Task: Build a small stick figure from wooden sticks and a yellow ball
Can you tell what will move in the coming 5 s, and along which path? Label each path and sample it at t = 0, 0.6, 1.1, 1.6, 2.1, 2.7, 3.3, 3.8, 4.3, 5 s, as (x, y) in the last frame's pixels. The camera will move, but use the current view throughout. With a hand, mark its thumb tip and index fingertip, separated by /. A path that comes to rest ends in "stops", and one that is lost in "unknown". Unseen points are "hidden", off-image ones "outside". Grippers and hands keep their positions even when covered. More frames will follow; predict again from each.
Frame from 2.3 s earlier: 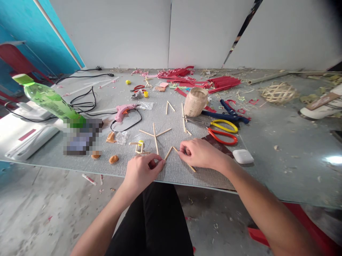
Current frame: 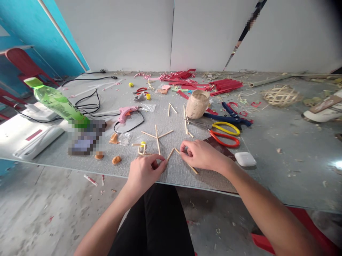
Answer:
left hand: (164, 161)/(164, 162) (165, 161)/(164, 162) (165, 161)/(164, 162) (165, 161)/(165, 162) (165, 160)/(164, 162) (165, 161)/(164, 162) (165, 161)/(164, 161) (165, 159)/(164, 161) (162, 157)/(162, 159) (148, 227)/(144, 248)
right hand: (182, 154)/(185, 155) (183, 154)/(185, 155) (183, 154)/(185, 155) (183, 155)/(185, 156) (183, 154)/(186, 155) (183, 155)/(186, 156) (183, 155)/(185, 156) (183, 154)/(186, 156) (183, 148)/(184, 150) (200, 127)/(200, 147)

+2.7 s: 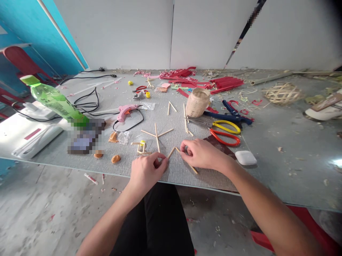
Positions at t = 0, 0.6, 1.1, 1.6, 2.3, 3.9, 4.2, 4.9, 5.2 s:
left hand: (165, 159)/(164, 161) (165, 159)/(164, 160) (165, 158)/(163, 160) (161, 156)/(162, 158) (147, 226)/(143, 247) unknown
right hand: (182, 153)/(185, 154) (183, 153)/(185, 154) (183, 153)/(185, 154) (183, 146)/(184, 148) (200, 125)/(200, 146) (234, 122)/(213, 125) (216, 123)/(204, 130) (193, 134)/(197, 142) (186, 151)/(195, 158)

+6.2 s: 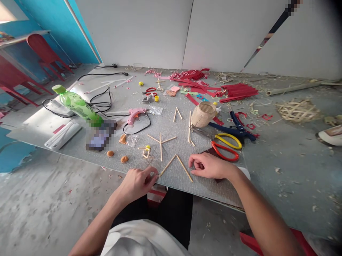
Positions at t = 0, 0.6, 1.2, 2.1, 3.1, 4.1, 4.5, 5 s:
left hand: (155, 177)/(156, 176) (155, 174)/(157, 173) (158, 171)/(158, 173) (158, 169)/(158, 173) (157, 169)/(158, 172) (158, 176)/(160, 172) stops
right hand: (192, 173)/(193, 169) (191, 174)/(193, 170) (183, 163)/(189, 166) (181, 164)/(187, 168) stops

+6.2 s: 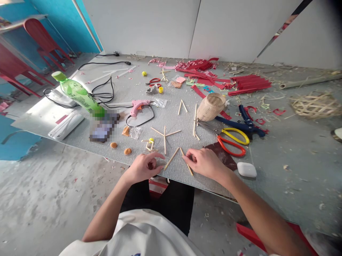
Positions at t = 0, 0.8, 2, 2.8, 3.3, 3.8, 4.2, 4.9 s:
pink hot glue gun: (138, 105) (138, 105) (138, 105) (138, 101) (138, 98) (143, 57) (131, 53) (123, 62)
cross-shaped wooden stick figure body: (165, 136) (165, 136) (165, 136) (165, 136) (165, 136) (165, 136) (164, 135) (169, 124)
left hand: (161, 167)/(164, 161) (160, 166)/(160, 163) (148, 176)/(142, 185) unknown

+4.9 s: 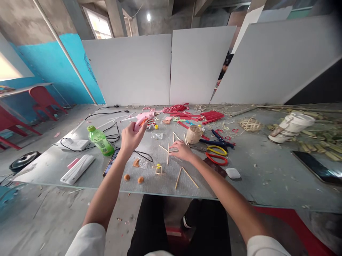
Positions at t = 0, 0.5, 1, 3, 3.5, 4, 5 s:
pink hot glue gun: (144, 118) (142, 121) (142, 122) hidden hidden (157, 130) (139, 95)
right hand: (170, 154)/(169, 149) (167, 156)/(166, 150) (167, 156)/(165, 148) (166, 157)/(164, 147) (166, 157)/(165, 147) (170, 153)/(168, 143) (204, 186)/(202, 182)

